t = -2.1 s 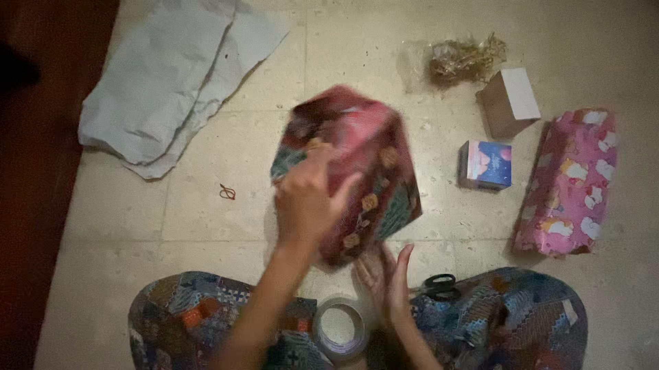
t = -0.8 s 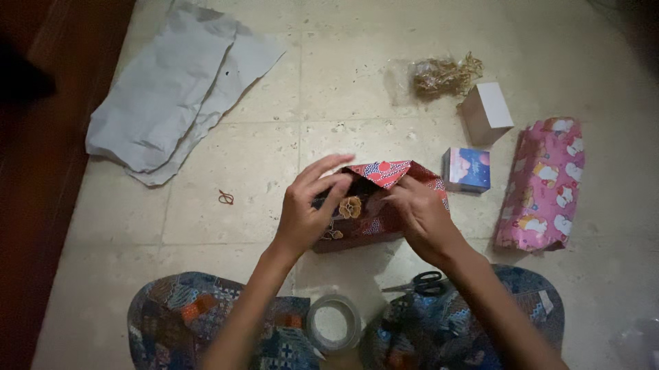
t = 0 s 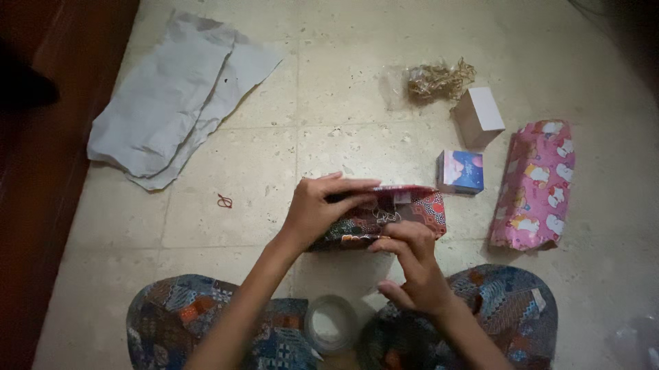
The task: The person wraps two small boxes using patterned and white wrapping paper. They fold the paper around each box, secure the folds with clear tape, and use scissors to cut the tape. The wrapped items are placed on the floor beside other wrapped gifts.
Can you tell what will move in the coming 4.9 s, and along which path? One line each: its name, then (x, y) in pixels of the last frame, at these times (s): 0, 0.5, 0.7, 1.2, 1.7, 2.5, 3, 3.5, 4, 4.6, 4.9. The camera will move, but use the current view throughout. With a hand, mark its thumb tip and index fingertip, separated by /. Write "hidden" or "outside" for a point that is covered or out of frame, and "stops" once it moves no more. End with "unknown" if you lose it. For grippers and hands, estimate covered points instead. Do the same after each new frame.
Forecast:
box wrapped in red batik paper: (375, 217) (370, 231) (373, 236) (372, 239) (368, 236) (375, 230) (369, 243) (371, 245) (366, 221) (368, 209) (364, 208)
left hand: (366, 199)/(374, 184) (333, 251)/(363, 238) (354, 302)/(368, 251) (359, 261)/(359, 247) (359, 230)/(353, 218) (382, 242)/(374, 226) (368, 294)/(387, 277) (388, 282)/(393, 260) (357, 218)/(349, 199) (349, 199)/(344, 181) (348, 196)/(352, 181)
right hand: (375, 283)/(378, 244) (371, 293)/(372, 248) (378, 313)/(384, 266) (378, 294)/(381, 250) (434, 224)/(400, 215) (450, 254)/(436, 212) (468, 256)/(422, 224) (479, 197)/(413, 173) (458, 159)/(387, 158) (469, 201)/(412, 194) (430, 179)/(391, 191)

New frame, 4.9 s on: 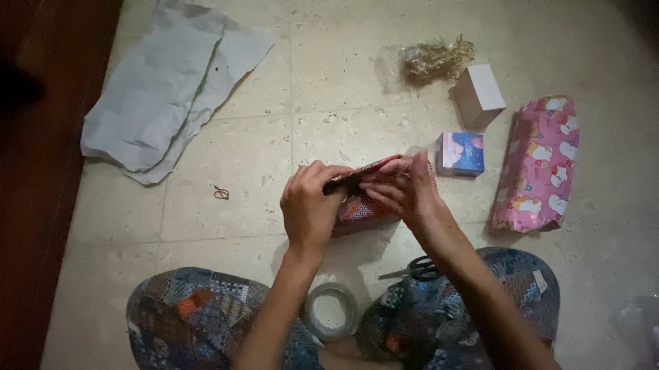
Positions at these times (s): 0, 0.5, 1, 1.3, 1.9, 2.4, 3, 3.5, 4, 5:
left hand: (344, 184)/(348, 169) (341, 185)/(357, 168) (356, 219)/(381, 184) (351, 198)/(379, 179) (363, 202)/(377, 182) (363, 208)/(362, 199) (369, 207)/(355, 194) (358, 211)/(374, 192) (351, 203)/(371, 188) (355, 197)/(352, 191)
right hand: (429, 165)/(389, 178) (433, 189)/(376, 186) (419, 228)/(377, 205) (413, 216)/(422, 195) (408, 186)/(408, 177) (393, 220)/(396, 197) (359, 257)/(391, 213) (351, 255)/(385, 206) (400, 257)/(421, 215) (399, 189)/(386, 176)

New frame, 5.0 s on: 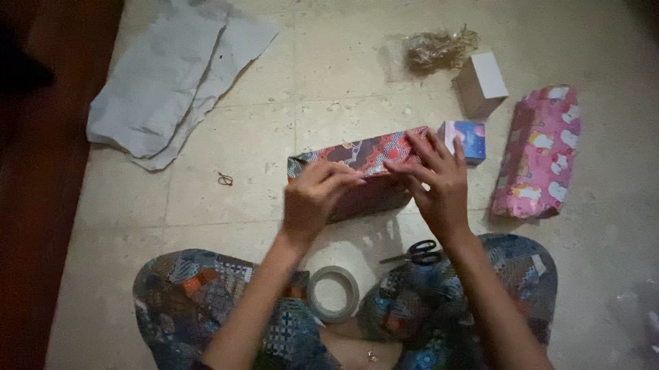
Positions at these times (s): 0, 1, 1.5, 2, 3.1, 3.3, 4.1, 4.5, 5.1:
box wrapped in red batik paper: (362, 173) (344, 158) (346, 158) (358, 159) (365, 163) (374, 163) (411, 173) (427, 172) (446, 166)
small blue and pink box: (464, 142) (464, 142) (464, 142) (464, 142) (464, 142) (464, 142) (418, 130) (316, 190) (318, 183)
left hand: (357, 182)/(354, 177) (309, 174)/(305, 173) (308, 172)/(304, 169) (322, 172)/(315, 166) (342, 173)/(320, 160) (351, 177)/(329, 160) (384, 180)/(369, 163) (303, 180)/(307, 181) (313, 187)/(292, 175)
right hand: (401, 175)/(387, 163) (383, 193)/(397, 174) (382, 192)/(397, 174) (429, 158)/(454, 143) (409, 170)/(413, 165) (431, 158)/(450, 148) (419, 162)/(445, 108) (326, 218)/(321, 164) (409, 195)/(398, 167)

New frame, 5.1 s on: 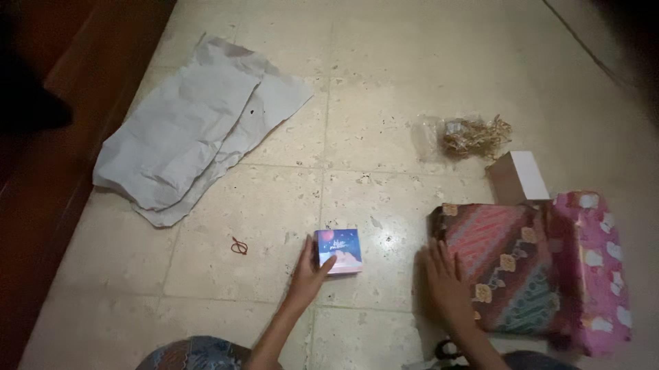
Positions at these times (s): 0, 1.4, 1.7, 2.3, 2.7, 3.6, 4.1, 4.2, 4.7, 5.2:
box wrapped in red batik paper: (494, 267) (516, 268) stops
small blue and pink box: (339, 252) (379, 261) (448, 262) (334, 308) (385, 260) (361, 256) (353, 263) (354, 266) (302, 231) (297, 255)
pale pink perfume box: (518, 179) (518, 179) (518, 179) (518, 179) (518, 179) (518, 179) (519, 181) (534, 168) (357, 246) (339, 255)
crumpled white paper sheet: (177, 125) (229, 127) (328, 198) (384, 264) (342, 267) (325, 265) stops
left hand: (334, 256)/(308, 236) (205, 172)/(211, 162) (256, 280)/(278, 270) (261, 310)/(271, 304) (211, 292)/(228, 283) (344, 302)/(322, 253) (359, 294)/(330, 237) (363, 297)/(339, 234) (315, 256)/(286, 211) (311, 285)/(282, 228)
right hand: (436, 277)/(427, 245) (366, 285)/(395, 237) (426, 280)/(472, 250) (343, 327)/(358, 274) (372, 288)/(386, 235) (362, 283)/(369, 225) (512, 202)/(545, 200) (520, 191)/(552, 194) (362, 273)/(364, 273) (352, 273)/(365, 259)

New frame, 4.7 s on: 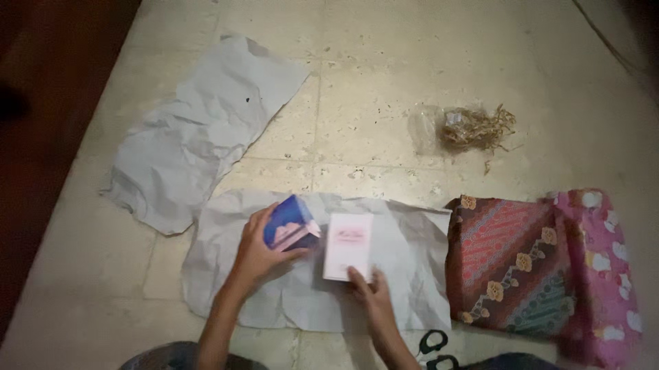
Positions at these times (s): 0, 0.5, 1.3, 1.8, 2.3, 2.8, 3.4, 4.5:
small blue and pink box: (291, 226) (286, 253) (328, 257) (335, 255) (337, 254) (337, 253) (338, 253) (347, 246)
pale pink perfume box: (348, 247) (331, 253) (332, 252) (332, 252) (334, 252) (335, 252) (337, 250) (340, 273)
left hand: (305, 253)/(274, 205) (300, 284)/(270, 224) (327, 259)/(288, 226) (321, 256)/(307, 237) (325, 256)/(310, 236) (328, 255)/(314, 232) (328, 254)/(314, 231) (297, 267)/(287, 246)
right hand: (353, 270)/(355, 269) (344, 270)/(358, 256) (343, 261)/(359, 243) (350, 257)/(356, 241) (352, 257)/(358, 242) (355, 255)/(360, 241) (353, 257)/(362, 243) (447, 319)/(455, 309)

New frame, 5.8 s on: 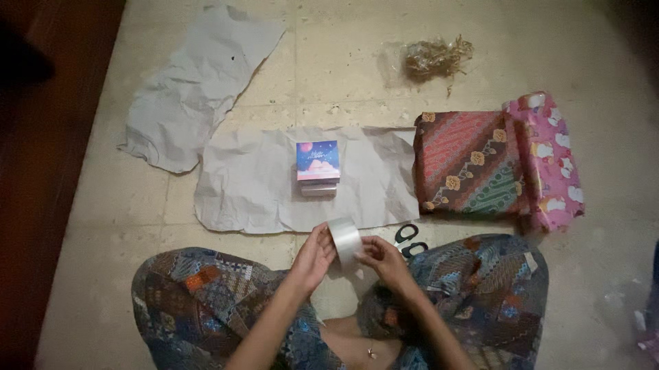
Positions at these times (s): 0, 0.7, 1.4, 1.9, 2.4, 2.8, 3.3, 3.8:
roll of clear tape: (346, 243) (350, 240) (351, 241) (360, 264) (359, 260) (357, 255) stops
left hand: (324, 226)/(335, 224) (345, 250)/(344, 239) (348, 252)/(346, 244) (358, 246)/(333, 232) (357, 239)/(356, 230) (354, 233)/(351, 223) (353, 230)/(352, 207) (353, 228)/(351, 206)
right hand: (358, 257)/(357, 243) (356, 256)/(363, 221) (357, 229)/(359, 223) (368, 228)/(366, 226) (364, 221)/(361, 220) (362, 213)/(362, 211) (414, 242)/(409, 226) (414, 243)/(417, 228)

